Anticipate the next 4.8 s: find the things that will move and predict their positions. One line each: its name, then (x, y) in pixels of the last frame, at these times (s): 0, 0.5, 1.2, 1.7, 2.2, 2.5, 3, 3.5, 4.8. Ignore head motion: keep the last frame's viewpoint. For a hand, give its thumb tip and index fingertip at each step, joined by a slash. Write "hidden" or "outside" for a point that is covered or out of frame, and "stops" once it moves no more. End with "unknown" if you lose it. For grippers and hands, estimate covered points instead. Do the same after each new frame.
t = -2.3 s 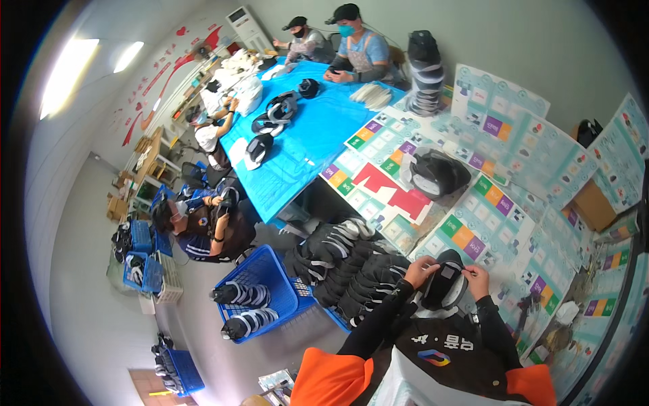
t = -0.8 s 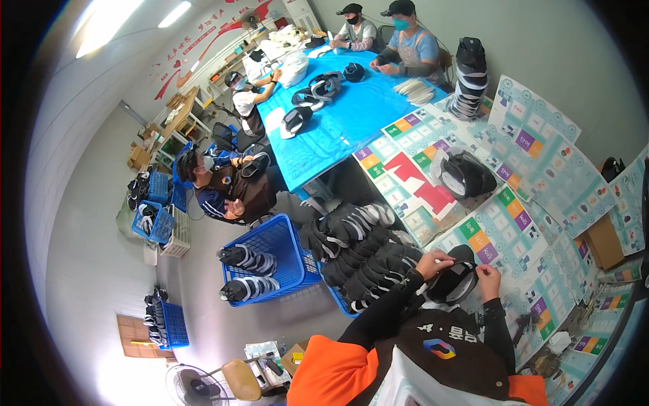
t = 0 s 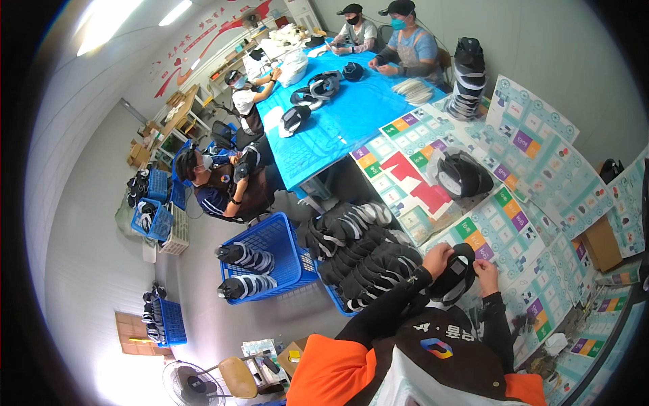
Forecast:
black and grey shoe upper: (454, 274) (455, 274) (472, 256) (474, 260) (486, 249) (528, 247) (531, 268) stops
spray gun with hose: (523, 324) (523, 324) (523, 324) (523, 324) (523, 324) (527, 317) (522, 322) (508, 293) (503, 286)
left hand: (453, 251)/(451, 250) (463, 249)/(461, 254) (457, 249)/(457, 237) (458, 256)/(457, 242) (463, 235)/(446, 242) (501, 232)/(490, 231) (509, 254)/(501, 249) (510, 256)/(503, 250) (504, 257)/(498, 250)
right hand: (474, 262)/(473, 262) (476, 266)/(472, 247) (496, 254)/(497, 252) (497, 259)/(497, 259) (479, 268)/(480, 265) (515, 320)/(527, 318) (509, 333)/(519, 334) (499, 301)/(495, 300) (499, 294)/(495, 296)

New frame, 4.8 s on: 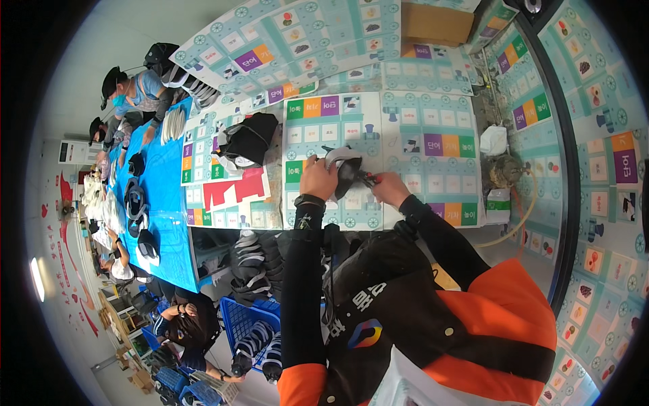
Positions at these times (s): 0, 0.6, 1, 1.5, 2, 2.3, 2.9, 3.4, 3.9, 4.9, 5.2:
black and grey shoe upper: (344, 172) (344, 170) (345, 170) (349, 162) (347, 163) (348, 165) (321, 194) (134, 200) stops
black and grey shoe upper: (249, 140) (249, 140) (249, 140) (249, 140) (249, 140) (249, 140) (249, 140) (249, 140) (245, 144) (330, 220) (335, 218)
spray gun with hose: (366, 180) (364, 186) (366, 188) (368, 176) (373, 172) (374, 176) (430, 162) (430, 167) stops
left hand: (334, 164)/(325, 163) (334, 164)/(324, 163) (335, 163)/(327, 161) (350, 143)/(334, 149) (347, 146)/(333, 150) (346, 148)/(332, 152) (281, 208)/(282, 212) (171, 222)/(166, 226) (239, 151)/(240, 145) (303, 218)/(304, 219) (301, 204)/(311, 207)
right hand: (375, 186)/(375, 189) (375, 194)/(378, 198) (376, 197)/(377, 200) (380, 185)/(379, 183) (384, 183)/(384, 181) (383, 186)/(384, 185) (428, 177)/(430, 167) (423, 179)/(425, 170) (448, 228)/(452, 222) (335, 198)/(338, 195) (337, 186)/(338, 191)

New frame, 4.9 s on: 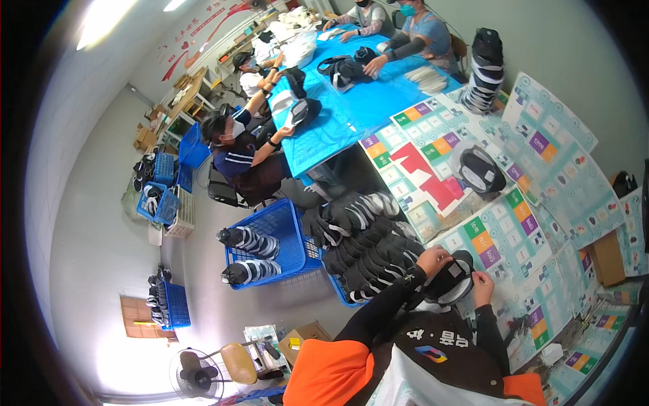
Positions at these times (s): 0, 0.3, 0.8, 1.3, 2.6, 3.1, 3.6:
black and grey shoe upper: (450, 278) (457, 282) (486, 265) (513, 258) (527, 283) stops
spray gun with hose: (518, 326) (518, 326) (518, 326) (521, 318) (512, 299) stops
left hand: (451, 259)/(448, 260) (460, 251)/(460, 260) (464, 249)/(462, 221) (499, 235)/(496, 223) (518, 268)/(514, 257) (515, 266)/(509, 257) (517, 265)/(514, 254)
right hand: (474, 273)/(475, 274) (484, 270)/(481, 272) (512, 272)/(517, 260) (504, 319)/(518, 318) (502, 306)/(500, 303) (499, 302)/(496, 299) (494, 306)/(491, 305)

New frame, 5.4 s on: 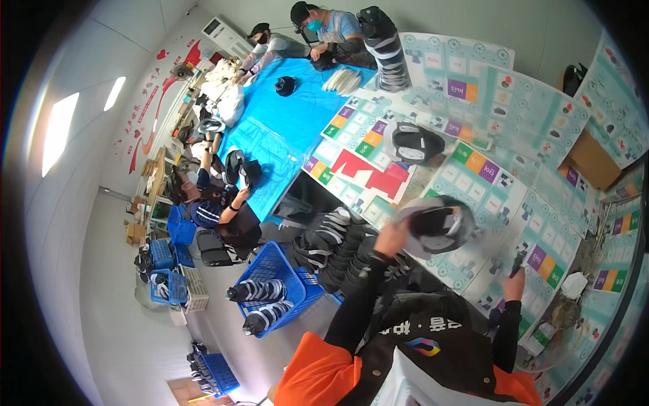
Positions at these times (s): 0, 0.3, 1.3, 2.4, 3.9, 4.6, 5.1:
black and grey shoe upper: (436, 225) (302, 152) (238, 109) stops
black and grey shoe upper: (417, 143) (417, 143) (433, 223) (440, 250) (467, 216) stops
spray gun with hose: (519, 261) (533, 264) (520, 266) (520, 266) (528, 262) (482, 243) (478, 244)
left hand: (398, 227)/(399, 219) (299, 185)/(304, 183) (414, 202)/(418, 183) (429, 221)/(430, 226) (465, 209)/(460, 207) (465, 211)/(458, 208) (462, 214)/(455, 211)
right hand: (500, 267)/(504, 262) (527, 269)/(534, 263) (448, 224)/(455, 207) (454, 223)/(452, 226) (515, 269)/(524, 261) (477, 255)/(476, 250) (476, 250)/(474, 246)

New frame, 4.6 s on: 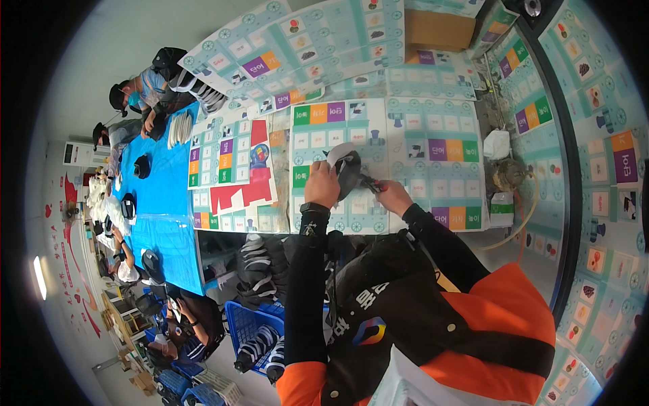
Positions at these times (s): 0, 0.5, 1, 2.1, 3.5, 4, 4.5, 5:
black and grey shoe upper: (345, 170) (344, 173) (343, 174) (348, 170) (327, 202) (113, 226) hidden hidden
spray gun with hose: (369, 184) (365, 187) (364, 191) (370, 183) (447, 165) (434, 161) (437, 170) (437, 170)
left hand: (334, 167)/(328, 168) (333, 172)/(326, 173) (328, 176)/(322, 174) (338, 168)/(331, 168) (296, 211)/(293, 208) (283, 273)/(284, 269) (358, 341)/(361, 341) (322, 313)/(330, 316)
right hand: (379, 194)/(377, 190) (375, 191)/(372, 188) (373, 197)/(370, 194) (379, 190)/(378, 188) (444, 172)/(449, 163) (409, 172)/(406, 162) (335, 249)/(329, 246) (304, 250)/(303, 240)

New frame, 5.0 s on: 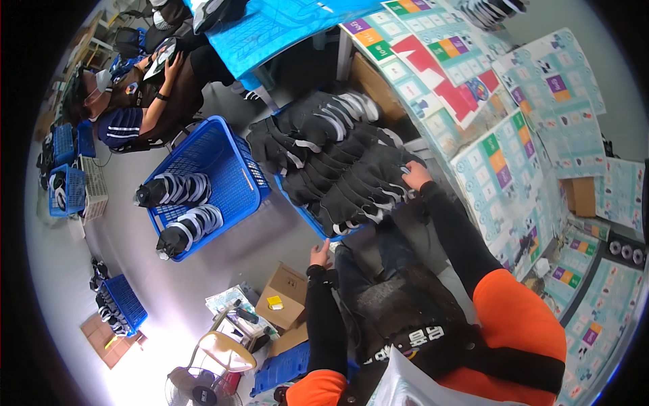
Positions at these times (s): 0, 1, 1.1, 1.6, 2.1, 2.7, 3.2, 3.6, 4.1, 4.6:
nested stack of black shoe uppers: (363, 189) (358, 198) (358, 208) (331, 176) (496, 95) (485, 88) (479, 94) stops
left hand: (328, 240)/(317, 246) (329, 225)/(327, 224) (320, 236)/(317, 234) (290, 131)/(282, 130) (541, 75)/(531, 57) (497, 122)/(503, 106) (296, 252)/(278, 248) (238, 284)/(203, 269) (179, 259)/(178, 238) (328, 273)/(314, 264)
right hand: (402, 175)/(406, 167) (383, 187)/(383, 182) (387, 203)/(386, 198) (363, 220)/(358, 209) (464, 134)/(463, 126) (443, 138)/(431, 137) (450, 166)/(442, 154) (546, 322)/(584, 269) (428, 342)/(420, 263) (448, 383)/(387, 353)

